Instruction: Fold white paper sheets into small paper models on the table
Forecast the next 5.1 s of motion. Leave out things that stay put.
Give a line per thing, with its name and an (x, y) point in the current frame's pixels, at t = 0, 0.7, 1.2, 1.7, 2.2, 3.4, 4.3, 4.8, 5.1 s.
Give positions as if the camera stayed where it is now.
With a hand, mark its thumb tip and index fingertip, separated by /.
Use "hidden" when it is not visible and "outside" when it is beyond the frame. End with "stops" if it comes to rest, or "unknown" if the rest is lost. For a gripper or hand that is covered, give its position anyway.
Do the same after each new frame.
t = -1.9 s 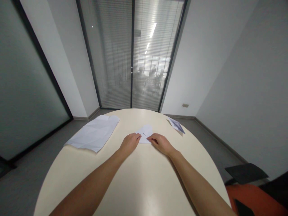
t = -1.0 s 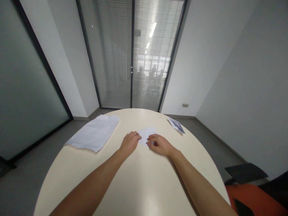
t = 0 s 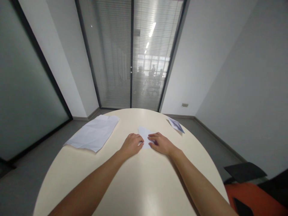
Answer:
folded white paper: (145, 140) (143, 153) (145, 145) (147, 144) (149, 148) (146, 143) (145, 141) stops
left hand: (143, 144)/(144, 143) (143, 143)/(144, 142) (145, 145)/(145, 142) (144, 144)/(145, 141) (145, 146)/(148, 143) (144, 145)/(144, 137) (144, 147)/(145, 139) (144, 145)/(143, 143) (143, 145)/(143, 142)
right hand: (150, 144)/(147, 140) (149, 150)/(146, 147) (149, 145)/(145, 142) (156, 143)/(161, 148) (153, 142)/(149, 140) (151, 141)/(147, 139) (149, 149)/(146, 141) stops

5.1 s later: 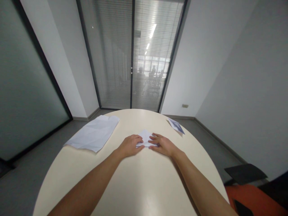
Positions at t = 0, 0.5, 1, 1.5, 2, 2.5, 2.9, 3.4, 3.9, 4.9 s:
left hand: (144, 146)/(144, 143) (143, 142)/(144, 143) (141, 139)/(141, 141) (139, 137)/(140, 139) (138, 137)/(139, 138) (136, 139)/(140, 136) (138, 141)/(141, 142) (145, 145)/(145, 139) stops
right hand: (150, 148)/(147, 143) (151, 144)/(149, 145) (153, 141)/(153, 143) (155, 137)/(153, 139) (157, 137)/(153, 136) (158, 139)/(152, 137) (151, 140)/(146, 137) (148, 144)/(149, 135) (147, 146)/(145, 136) (150, 143)/(146, 137)

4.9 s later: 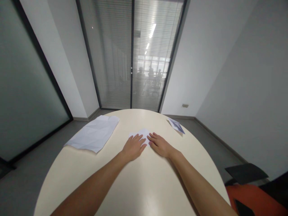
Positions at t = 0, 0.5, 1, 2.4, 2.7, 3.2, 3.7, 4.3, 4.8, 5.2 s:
left hand: (146, 145)/(146, 140) (144, 147)/(144, 139) (147, 147)/(144, 142) (145, 147)/(148, 144) (143, 143)/(145, 143) (139, 142)/(143, 141) (137, 134)/(138, 134) (136, 133)/(135, 129) (136, 140)/(141, 134) (141, 144)/(145, 142)
right hand: (150, 143)/(146, 137) (156, 145)/(146, 142) (156, 144)/(148, 140) (151, 149)/(148, 139) (153, 142)/(149, 137) (153, 139)/(151, 137) (155, 135)/(154, 133) (158, 130)/(161, 124) (157, 135)/(159, 128) (154, 137)/(152, 133)

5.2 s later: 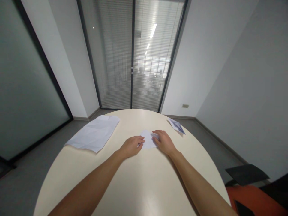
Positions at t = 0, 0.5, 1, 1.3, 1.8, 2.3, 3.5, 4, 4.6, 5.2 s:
folded white paper: (147, 140) (147, 143) (148, 143) (146, 140) (142, 138) (140, 138) stops
left hand: (142, 144)/(145, 142) (144, 144)/(148, 145) (140, 145)/(147, 145) (142, 144)/(147, 144) (144, 146)/(143, 141) (143, 146)/(141, 135) (142, 143)/(138, 134) (142, 144)/(140, 135) stops
right hand: (154, 137)/(152, 133) (150, 143)/(147, 136) (152, 142)/(147, 137) (150, 142)/(147, 138) (150, 146)/(144, 144) (149, 148)/(145, 146) (148, 144)/(147, 145) (149, 144)/(148, 144) (148, 142)/(148, 143) (146, 145)/(145, 139)

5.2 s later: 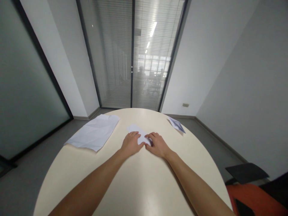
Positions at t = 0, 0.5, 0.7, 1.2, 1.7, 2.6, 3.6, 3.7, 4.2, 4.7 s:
folded white paper: (140, 135) (140, 135) (140, 135) (141, 135) (141, 135) (141, 136) (142, 135) (142, 135) (146, 137) (147, 141)
right hand: (146, 144)/(146, 138) (145, 144)/(144, 134) (147, 144)/(145, 133) (153, 144)/(147, 139) (153, 144)/(146, 139) (152, 146)/(147, 141) (149, 144)/(145, 141) (149, 145)/(144, 140) (152, 145)/(147, 145) (150, 144)/(148, 138)

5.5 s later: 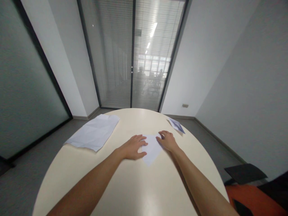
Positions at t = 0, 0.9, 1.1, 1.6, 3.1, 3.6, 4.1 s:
folded white paper: (150, 148) (151, 148) (151, 148) (150, 148) (148, 142) (147, 138) (147, 136)
right hand: (157, 137)/(159, 133) (160, 138)/(160, 136) (160, 138)/(159, 134) (160, 138)/(159, 134) (159, 139)/(155, 138) (158, 143)/(156, 142) (158, 143)/(159, 143)

